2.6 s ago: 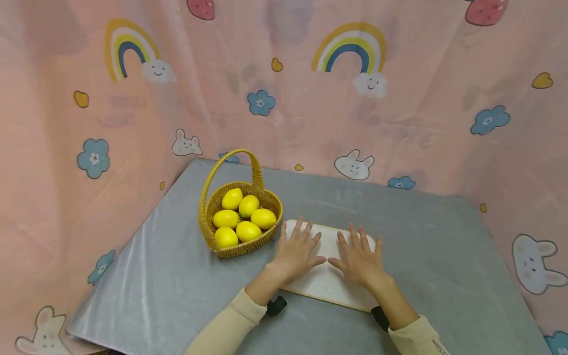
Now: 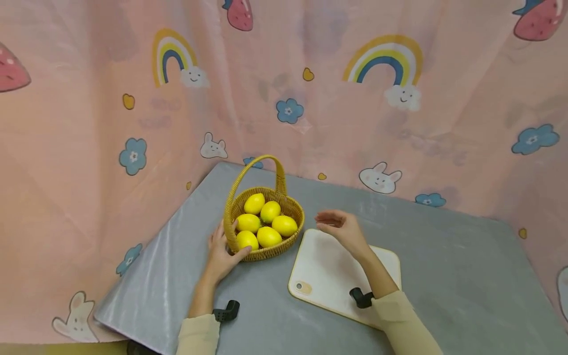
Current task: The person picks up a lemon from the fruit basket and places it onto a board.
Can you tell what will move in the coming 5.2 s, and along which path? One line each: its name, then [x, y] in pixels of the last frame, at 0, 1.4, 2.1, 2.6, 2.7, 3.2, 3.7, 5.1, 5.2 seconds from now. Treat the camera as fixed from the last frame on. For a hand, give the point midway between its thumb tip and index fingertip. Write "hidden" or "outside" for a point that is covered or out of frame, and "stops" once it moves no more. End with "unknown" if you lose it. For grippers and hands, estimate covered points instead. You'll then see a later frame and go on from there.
yellow lemon: [284, 226] [282, 225] [281, 223] [286, 218] [288, 219] [303, 219] [332, 230] [391, 261] [391, 261]
right hand: [325, 219] [287, 222] [285, 220] [289, 214] [291, 214] [306, 214] [336, 223] [394, 249] [394, 251]

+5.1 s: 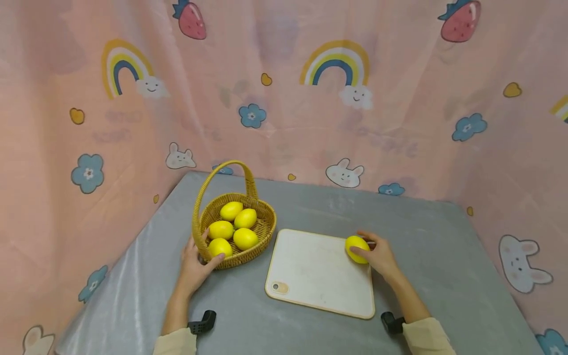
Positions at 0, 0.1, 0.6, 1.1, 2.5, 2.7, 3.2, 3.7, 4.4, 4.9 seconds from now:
right hand: [361, 239] [361, 240] [359, 239] [361, 234] [326, 209] [315, 209] [276, 219] [261, 223] [257, 238] [261, 238]

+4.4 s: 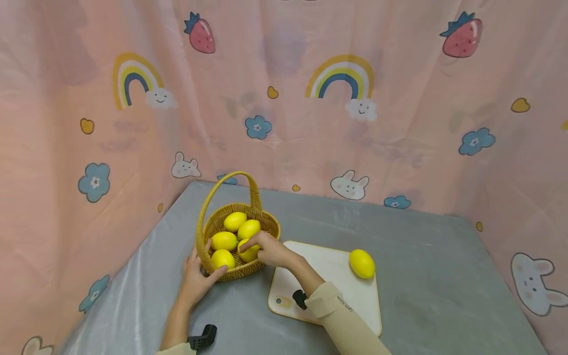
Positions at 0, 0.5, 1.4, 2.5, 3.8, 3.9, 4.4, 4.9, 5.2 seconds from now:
yellow lemon: [248, 250] [253, 244] [244, 254] [257, 237] [328, 264] [329, 264] [329, 259] stops
right hand: [260, 249] [264, 249] [251, 250] [261, 231] [330, 255] [331, 255] [334, 251] stops

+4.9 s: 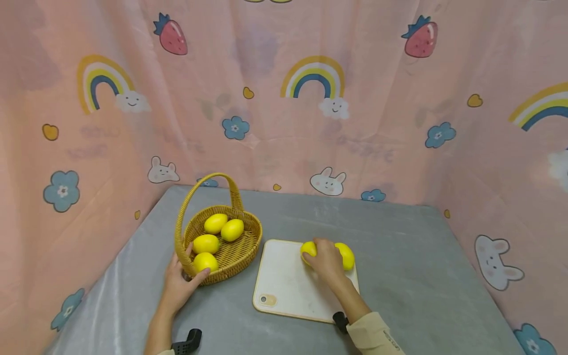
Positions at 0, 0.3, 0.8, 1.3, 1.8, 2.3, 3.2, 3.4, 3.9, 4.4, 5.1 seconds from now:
yellow lemon: [233, 230] [233, 230] [233, 230] [233, 230] [233, 230] [233, 230] [229, 235] [228, 236] [228, 239] [232, 244] [232, 238]
right hand: [316, 246] [316, 244] [312, 239] [300, 232] [277, 226] [249, 223] [234, 237] [235, 239] [233, 242] [236, 247] [235, 233]

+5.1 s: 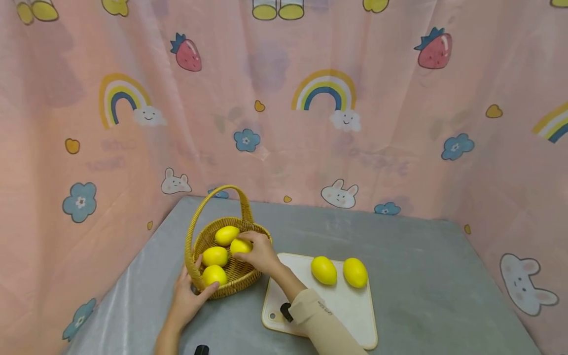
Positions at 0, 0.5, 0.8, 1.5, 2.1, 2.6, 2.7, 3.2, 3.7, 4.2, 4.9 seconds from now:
yellow lemon: [240, 249] [256, 237] [282, 236] [292, 258] [291, 268] [291, 265] [291, 265] [293, 263] stops
right hand: [243, 245] [260, 231] [284, 229] [295, 252] [292, 264] [293, 262] [293, 262] [294, 258] [294, 249] [281, 237] [224, 266]

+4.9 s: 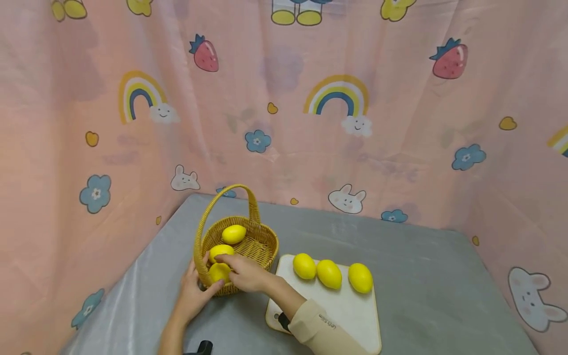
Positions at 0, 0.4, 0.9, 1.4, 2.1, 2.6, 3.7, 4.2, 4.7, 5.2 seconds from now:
yellow lemon: [219, 273] [222, 273] [226, 273] [226, 271] [230, 268] [234, 261] [291, 251] [354, 295] [364, 317] [361, 317]
right hand: [231, 264] [219, 268] [234, 266] [235, 267] [234, 268] [237, 258] [300, 243] [358, 284] [365, 309] [362, 308]

